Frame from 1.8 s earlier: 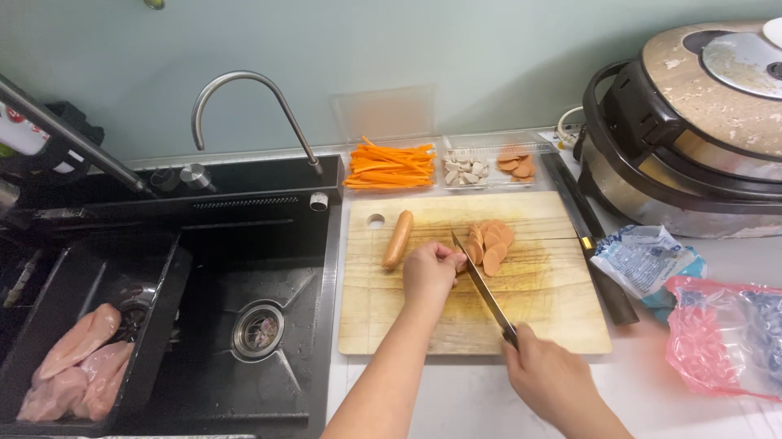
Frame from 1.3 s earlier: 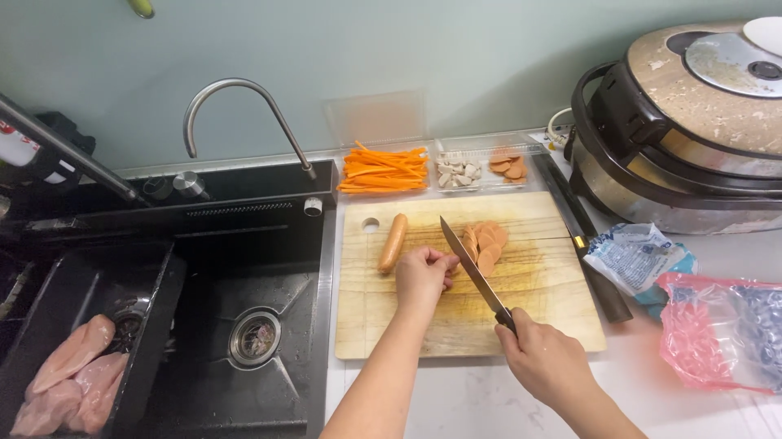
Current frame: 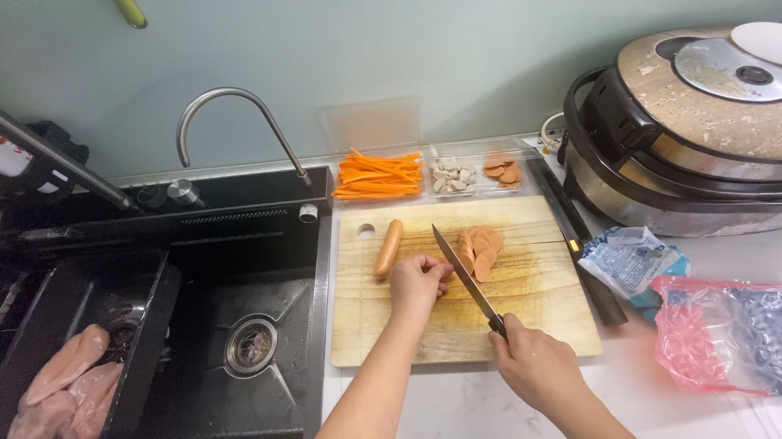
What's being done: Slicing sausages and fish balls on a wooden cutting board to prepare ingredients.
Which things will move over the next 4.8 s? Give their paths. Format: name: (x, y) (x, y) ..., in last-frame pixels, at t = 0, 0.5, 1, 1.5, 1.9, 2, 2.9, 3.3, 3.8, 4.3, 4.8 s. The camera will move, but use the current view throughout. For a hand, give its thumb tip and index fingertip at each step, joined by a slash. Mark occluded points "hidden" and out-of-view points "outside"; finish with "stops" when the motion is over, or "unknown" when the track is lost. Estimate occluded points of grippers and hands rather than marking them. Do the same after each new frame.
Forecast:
kitchen knife with dark handle: (473, 288) (485, 312) (476, 291) (462, 288) (498, 289) (509, 278) (531, 261) (524, 266) (521, 276) (519, 281) (548, 262)
short sausage end piece: (446, 274) (448, 275) (446, 275) (445, 277) (462, 272) hidden hidden hidden hidden hidden hidden
bunch of sausage slices: (480, 249) (480, 249) (480, 249) (480, 249) (480, 249) (482, 252) (496, 231) (494, 237) (504, 158) (507, 155) (496, 168)
left hand: (449, 265)/(446, 270) (446, 267)/(445, 270) (446, 266)/(445, 270) (445, 268)/(445, 269) (446, 269)/(442, 256) (455, 268)/(445, 246) (503, 234)/(499, 215) (508, 241)/(496, 232) (518, 159)/(503, 152) (502, 158)/(508, 132) (468, 179)/(473, 168)
right hand: (493, 335)/(512, 337) (509, 361)/(525, 358) (494, 336)/(513, 342) (485, 329)/(500, 339) (526, 342)/(543, 341) (535, 331)/(549, 326) (562, 310)/(569, 276) (550, 312)/(559, 277) unknown

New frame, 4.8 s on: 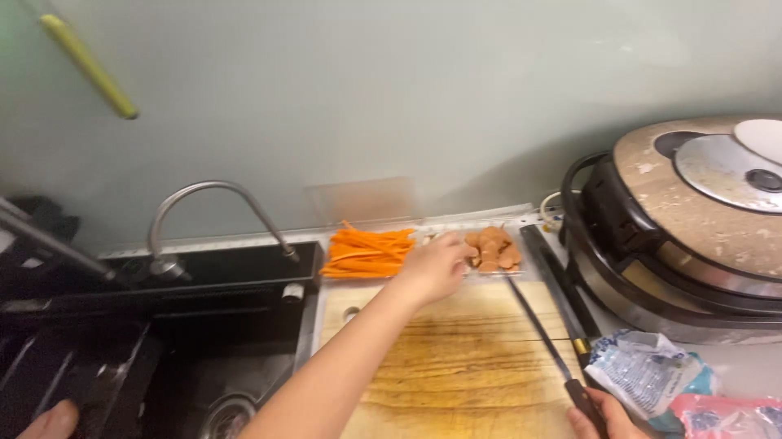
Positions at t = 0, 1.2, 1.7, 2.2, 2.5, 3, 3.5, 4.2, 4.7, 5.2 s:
kitchen knife with dark handle: (550, 348) (470, 375) (467, 375) (472, 380) (455, 358) (471, 377) (457, 366) (458, 364) (464, 382) (454, 366)
left hand: (456, 272)/(462, 258) (443, 339)/(434, 341) (444, 336)/(434, 338) (440, 335)/(431, 338) (441, 335)/(431, 340) (438, 334)/(429, 343) (437, 337)/(430, 343) (434, 336)/(429, 341) (436, 341)/(424, 337) (437, 340)/(427, 343)
right hand: (573, 412)/(588, 393) (487, 433)/(505, 430) (484, 434)/(503, 436) (493, 438)/outside (472, 410)/(492, 418) outside (474, 421)/(496, 433) (476, 418)/(497, 425) outside (476, 425)/(499, 434)

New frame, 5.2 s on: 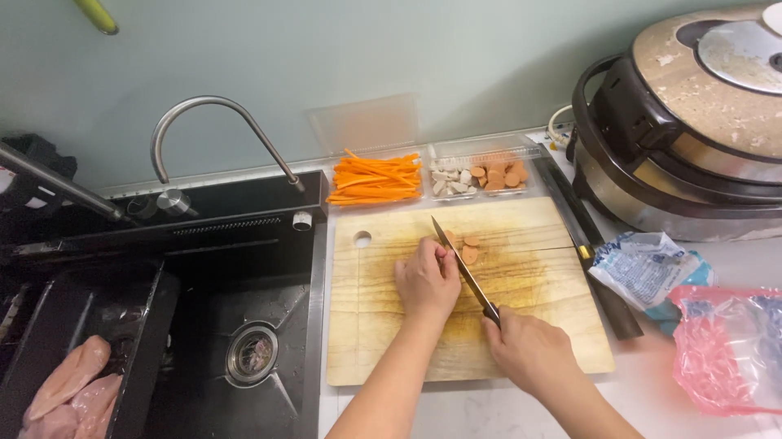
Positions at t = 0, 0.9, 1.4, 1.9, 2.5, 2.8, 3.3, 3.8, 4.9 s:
kitchen knife with dark handle: (468, 278) (486, 294) (475, 294) (484, 287) (472, 284) (489, 304) (476, 282) (491, 316) (478, 294)
right hand: (491, 327)/(512, 335) (507, 339)/(527, 345) (495, 334)/(513, 359) (507, 329)/(522, 330) (492, 324)/(510, 349) (516, 346)/(531, 349) (492, 316)/(507, 335) (519, 360)/(535, 367) (500, 338)/(517, 349)

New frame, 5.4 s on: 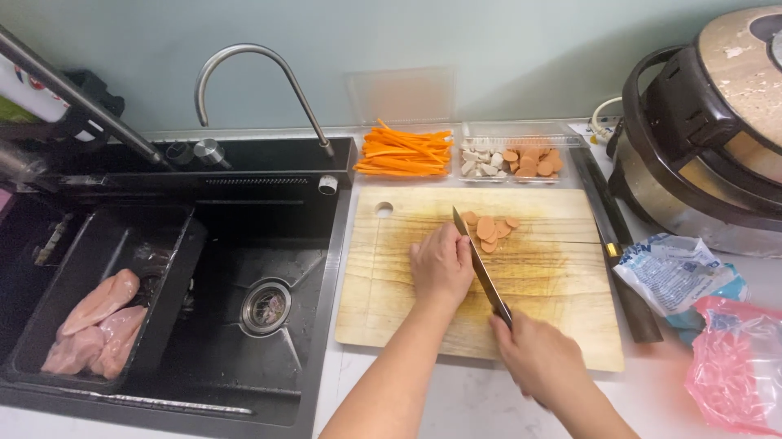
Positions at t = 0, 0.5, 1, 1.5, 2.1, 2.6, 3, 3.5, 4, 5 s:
kitchen knife with dark handle: (484, 278) (489, 274) (473, 264) (489, 277) (477, 284) (492, 275) (481, 280) (470, 271) (491, 304) (489, 316)
long sausage: (461, 241) (454, 241) (456, 243) (453, 241) (456, 242) (452, 257) (449, 265) (452, 272) (455, 278) (452, 281)
left hand: (464, 239)/(457, 243) (458, 238)/(453, 244) (459, 239)/(453, 242) (457, 238)/(450, 244) (455, 238)/(450, 241) (457, 255)/(447, 249) (461, 264)/(450, 262) (461, 264)/(449, 266) (459, 265)/(449, 269) (454, 264)/(446, 273)
right hand: (495, 318)/(509, 343) (502, 317)/(514, 343) (485, 303)/(501, 330) (503, 321)/(516, 347) (487, 325)/(503, 355) (505, 321)/(516, 345) (496, 328)/(516, 344) (484, 318)/(505, 328) (508, 355)/(531, 366) (505, 364)/(528, 374)

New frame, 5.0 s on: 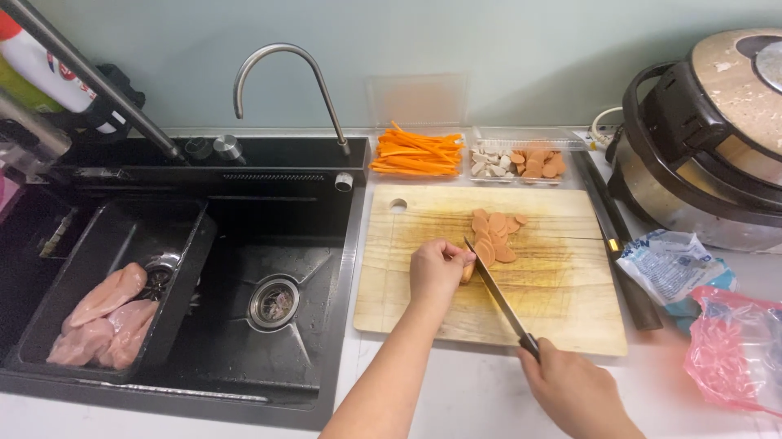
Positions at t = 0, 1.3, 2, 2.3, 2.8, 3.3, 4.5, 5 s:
kitchen knife with dark handle: (502, 302) (500, 274) (481, 268) (503, 294) (498, 284) (499, 303) (502, 307) (502, 277)
right hand: (519, 347)/(540, 357) (518, 324)/(537, 331) (498, 313)/(519, 326) (522, 340)/(542, 349) (516, 332)/(538, 336) (517, 344)/(534, 354) (521, 350)/(537, 370) (517, 324)/(536, 340)

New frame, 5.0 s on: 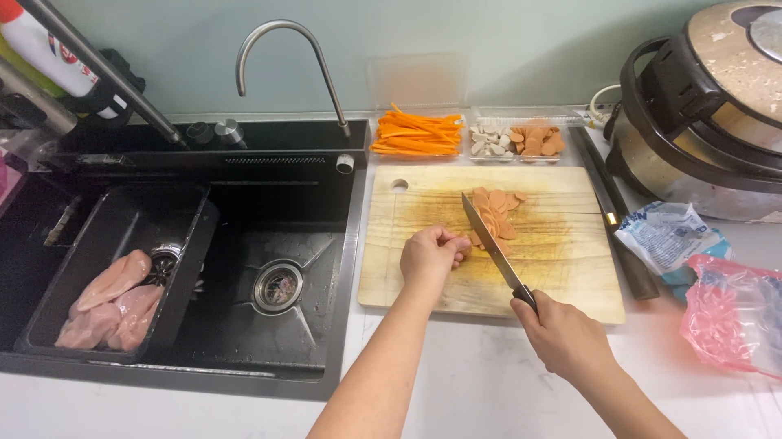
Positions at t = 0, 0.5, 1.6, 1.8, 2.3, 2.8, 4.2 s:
kitchen knife with dark handle: (500, 259) (495, 266) (479, 250) (485, 267) (495, 266) (479, 254) (470, 253)
right hand: (514, 303)/(533, 320) (510, 309)/(533, 325) (495, 288)/(517, 308) (500, 302)/(518, 324) (513, 311)/(532, 324) (494, 294)/(512, 313) (485, 290)/(503, 313)

